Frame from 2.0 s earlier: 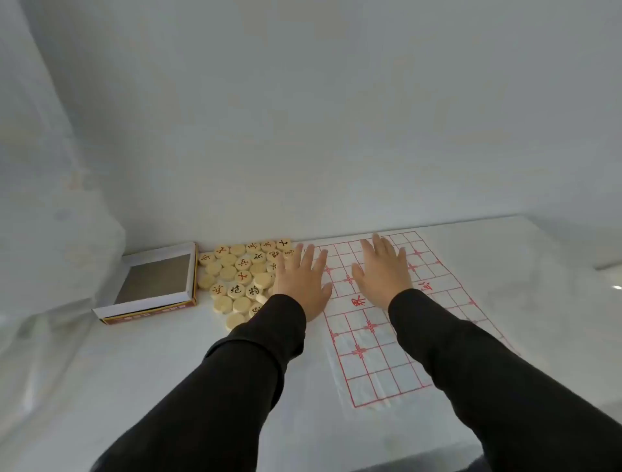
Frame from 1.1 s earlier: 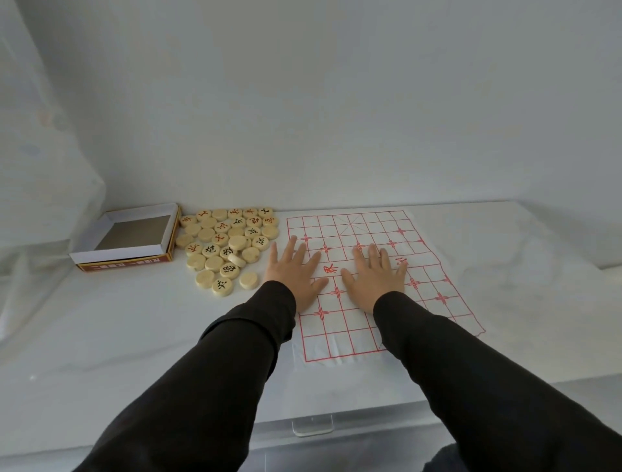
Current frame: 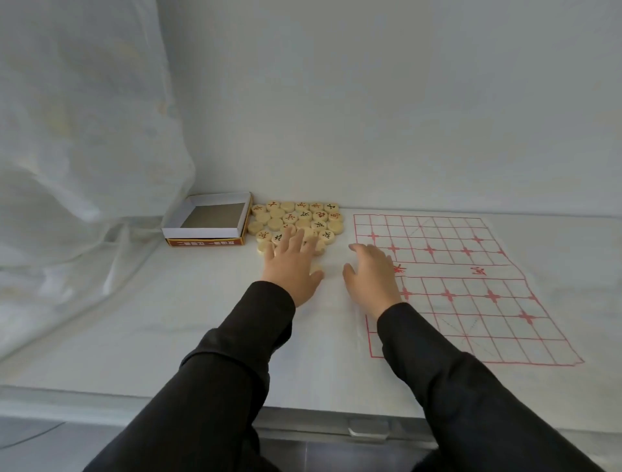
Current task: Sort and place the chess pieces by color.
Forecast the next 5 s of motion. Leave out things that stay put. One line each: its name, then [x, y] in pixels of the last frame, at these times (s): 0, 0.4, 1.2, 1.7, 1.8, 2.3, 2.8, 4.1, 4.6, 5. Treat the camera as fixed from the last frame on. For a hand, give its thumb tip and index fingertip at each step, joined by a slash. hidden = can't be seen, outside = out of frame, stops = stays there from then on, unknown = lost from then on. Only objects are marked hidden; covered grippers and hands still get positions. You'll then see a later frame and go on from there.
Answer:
black soldier chess piece: [314, 271] [314, 271] [331, 276] [336, 269] [336, 270] [335, 273] [336, 272] [316, 277] stops
black cannon chess piece: hidden hidden [310, 257] [317, 263] [317, 266] [321, 266] [322, 265] [322, 265] [307, 277] [297, 275]
black elephant chess piece: hidden hidden hidden hidden hidden hidden [319, 246] [328, 254] [324, 258] [321, 261]
left hand: [322, 266]/[315, 231] [297, 279]/[293, 238] [300, 260]/[305, 245] [320, 262]/[318, 246] [321, 263]/[318, 249] [314, 256]/[311, 262] [310, 260]/[318, 240] [293, 259]/[284, 231] [257, 257]/[269, 239] [247, 258]/[261, 242]
right hand: [347, 261]/[350, 243] [315, 268]/[308, 254] [322, 274]/[321, 265] [331, 273]/[333, 267] [331, 277]/[334, 272] [338, 274]/[336, 254] [339, 275]/[336, 261] [338, 253]/[325, 250] [308, 282]/[298, 259] [275, 283]/[278, 250]

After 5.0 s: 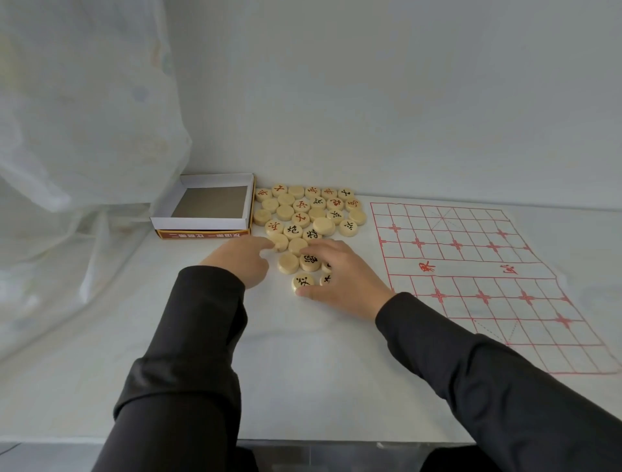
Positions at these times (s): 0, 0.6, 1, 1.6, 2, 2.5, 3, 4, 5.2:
black soldier chess piece: [354, 284] [354, 284] [354, 284] [354, 284] [354, 284] [355, 303] [369, 313] stops
black elephant chess piece: [344, 259] [340, 265] [340, 268] [340, 268] [340, 268] [345, 284] [352, 294] stops
black horse chess piece: [288, 262] [287, 264] [286, 257] [289, 272] [299, 271] [302, 276] stops
red soldier chess piece: [297, 246] [297, 246] [297, 246] [314, 231] [352, 245] [337, 260] [351, 270] stops
black advisor chess piece: hidden hidden hidden hidden [323, 225] [323, 225] [320, 223] [341, 265] [341, 265]
left hand: [260, 255]/[273, 235] [288, 262]/[292, 247] [288, 251]/[282, 257] [279, 262]/[285, 254] [282, 258]/[296, 256] [282, 266]/[298, 262] [265, 251]/[281, 242] [266, 238]/[273, 230] [249, 254]/[259, 239]
right hand: [296, 287]/[296, 246] [322, 265]/[317, 245] [308, 241]/[301, 230] [310, 245]/[313, 226] [351, 248]/[351, 244] [343, 278]/[329, 251] [325, 229]/[310, 209] [341, 234]/[317, 226] [282, 243]/[290, 251]

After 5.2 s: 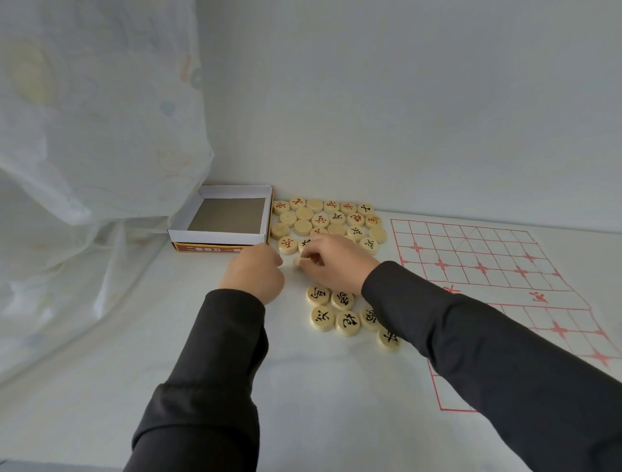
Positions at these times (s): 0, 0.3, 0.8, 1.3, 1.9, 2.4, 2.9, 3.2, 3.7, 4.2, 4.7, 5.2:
red soldier chess piece: [387, 306] [387, 306] [387, 306] [387, 306] [387, 306] [387, 306] [387, 306] [387, 306] [387, 306] [382, 312] [398, 295] [376, 269]
red cannon chess piece: [299, 262] [315, 259] [296, 290] [300, 288] hidden hidden hidden hidden hidden [302, 300] stops
black cannon chess piece: [305, 244] [305, 244] [307, 247] [315, 266] [327, 296] stops
black soldier chess piece: hidden hidden hidden hidden [358, 268] [345, 288] stops
black soldier chess piece: hidden hidden hidden hidden hidden [364, 268] [348, 277] stops
black chariot chess piece: hidden hidden hidden hidden hidden [379, 232] [372, 231] [371, 254] [377, 282] [372, 282] [367, 283] [367, 283]
left hand: [267, 271]/[277, 255] [272, 273]/[281, 255] [274, 272]/[284, 256] [286, 280]/[293, 266] [299, 276]/[309, 243] [312, 274]/[318, 248] [308, 279]/[318, 247] [309, 279]/[320, 256] [310, 278]/[321, 257] [292, 260]/[304, 246] [301, 261]/[316, 248] [299, 262]/[287, 275]
right hand: [302, 261]/[309, 269] [320, 248]/[312, 249] [324, 247]/[307, 241] [314, 263]/[305, 253] [374, 258]/[347, 231] [382, 271]/[356, 237] [370, 241]/[364, 227] [363, 262]/[364, 251] [394, 280]/[371, 256] [357, 272]/[357, 244] [385, 291]/[381, 271] [380, 261]/[380, 231]

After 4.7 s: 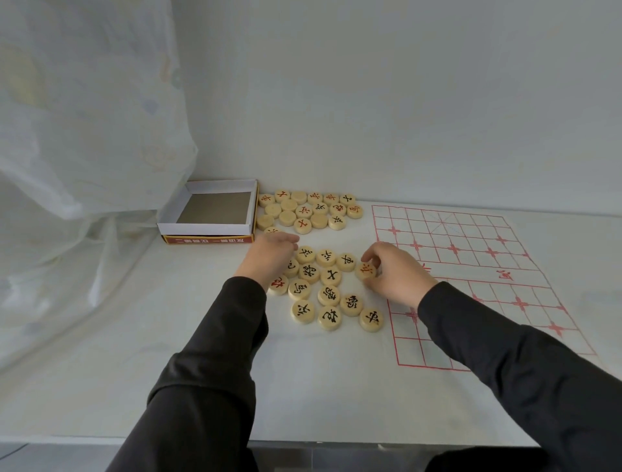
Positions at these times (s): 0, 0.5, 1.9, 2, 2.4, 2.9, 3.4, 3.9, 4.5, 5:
red soldier chess piece: [366, 270] [349, 248] hidden hidden hidden hidden hidden hidden hidden hidden
black cannon chess piece: [291, 268] [291, 268] [288, 251] [287, 251] [290, 252] [285, 263] stops
black horse chess piece: [320, 221] [320, 221] [317, 218] [315, 219] [313, 218] [322, 243] [326, 246] [329, 249] stops
red soldier chess piece: [272, 234] [272, 234] [272, 234] [272, 234] [273, 232] [276, 235] [274, 242] [288, 252] stops
red advisor chess piece: [302, 225] [302, 225] [302, 225] [302, 225] [302, 225] [302, 225] [295, 227] [310, 247] stops
red-lettered wooden chess piece: hidden hidden hidden hidden hidden hidden [282, 216] [282, 216] [284, 227] [291, 231]
left hand: [284, 248]/[299, 236] [282, 249]/[272, 262] [297, 251]/[291, 244] [296, 251]/[290, 245] [292, 247]/[283, 223] [288, 253]/[282, 229] [264, 252]/[274, 237] [268, 251]/[275, 223] [256, 249]/[260, 230] [260, 245]/[263, 230]
right hand: [364, 273]/[361, 255] [360, 246]/[359, 219] [315, 222]/[313, 216] [314, 226]/[316, 219] [320, 215]/[317, 218] [317, 233]/[314, 236] [293, 226]/[288, 222] [325, 213]/[308, 207] [293, 229]/[285, 226] [297, 221]/[306, 235]

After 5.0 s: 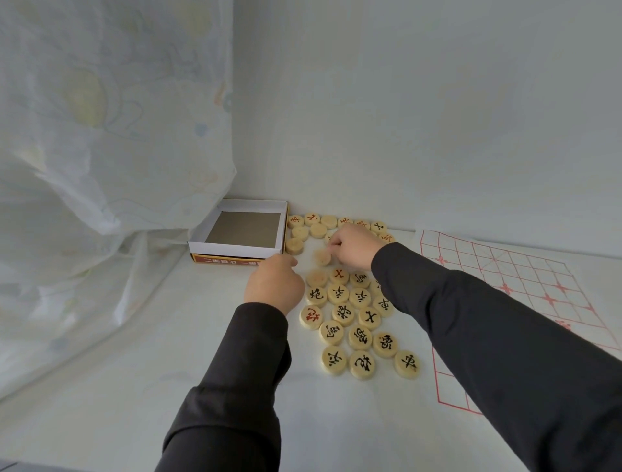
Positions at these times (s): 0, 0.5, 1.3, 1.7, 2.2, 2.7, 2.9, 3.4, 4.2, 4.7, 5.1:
red-lettered wooden chess piece: hidden [295, 246] [307, 232] [312, 238] [317, 245] [313, 249] stops
red-lettered wooden chess piece: hidden [301, 232] [361, 252] [350, 260] stops
red-lettered wooden chess piece: hidden hidden [320, 230] [320, 230] [320, 230] [320, 230] [317, 229] [311, 228] [333, 238] stops
left hand: [290, 271]/[292, 255] [272, 271]/[279, 262] [295, 229]/[309, 220] [306, 236]/[298, 226] [320, 235]/[301, 246] [299, 213]/[300, 219] [295, 207]/[302, 207] [290, 219]/[296, 230] [290, 224]/[305, 223] [306, 230]/[306, 227] [312, 231]/[310, 230]
right hand: [328, 247]/[336, 263] [314, 241]/[297, 232] [367, 250]/[363, 250] [386, 244]/[368, 241] [391, 244]/[375, 234] [336, 219]/[332, 213] [311, 231]/[321, 222] [308, 233]/[311, 225] [334, 220]/[331, 219] [323, 226]/[325, 218] [327, 232]/[326, 224]

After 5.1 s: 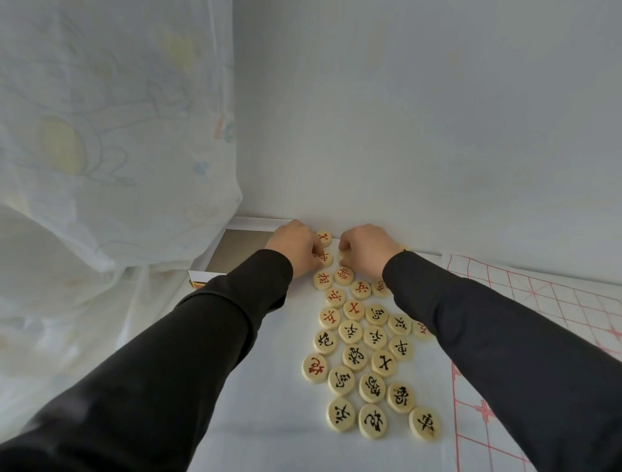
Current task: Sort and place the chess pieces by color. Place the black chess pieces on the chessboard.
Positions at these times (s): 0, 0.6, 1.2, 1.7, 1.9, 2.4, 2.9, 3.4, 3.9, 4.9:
black soldier chess piece: [424, 423] [424, 423] [424, 423] [424, 423] [424, 423] [424, 423] [447, 385] [442, 347] [440, 356] [545, 450]
black cannon chess piece: [326, 341] [326, 341] [326, 341] [321, 340] [319, 340] [315, 340] stops
left hand: [323, 256]/[321, 252] [298, 249]/[322, 231] [318, 253]/[344, 245] [354, 297]/[361, 268] [416, 408]/[391, 327] [424, 371]/[417, 312] [459, 376]/[453, 314] [433, 338]/[421, 296] [395, 370]/[382, 315] [481, 471]/[459, 382]
right hand: [340, 255]/[340, 245] [370, 232]/[357, 233] [402, 241]/[384, 245] [415, 248]/[398, 240] [426, 323]/[425, 295] [456, 346]/[455, 311] [471, 331]/[478, 300] [462, 333]/[470, 302] [431, 346]/[418, 308] [502, 411]/[490, 395]

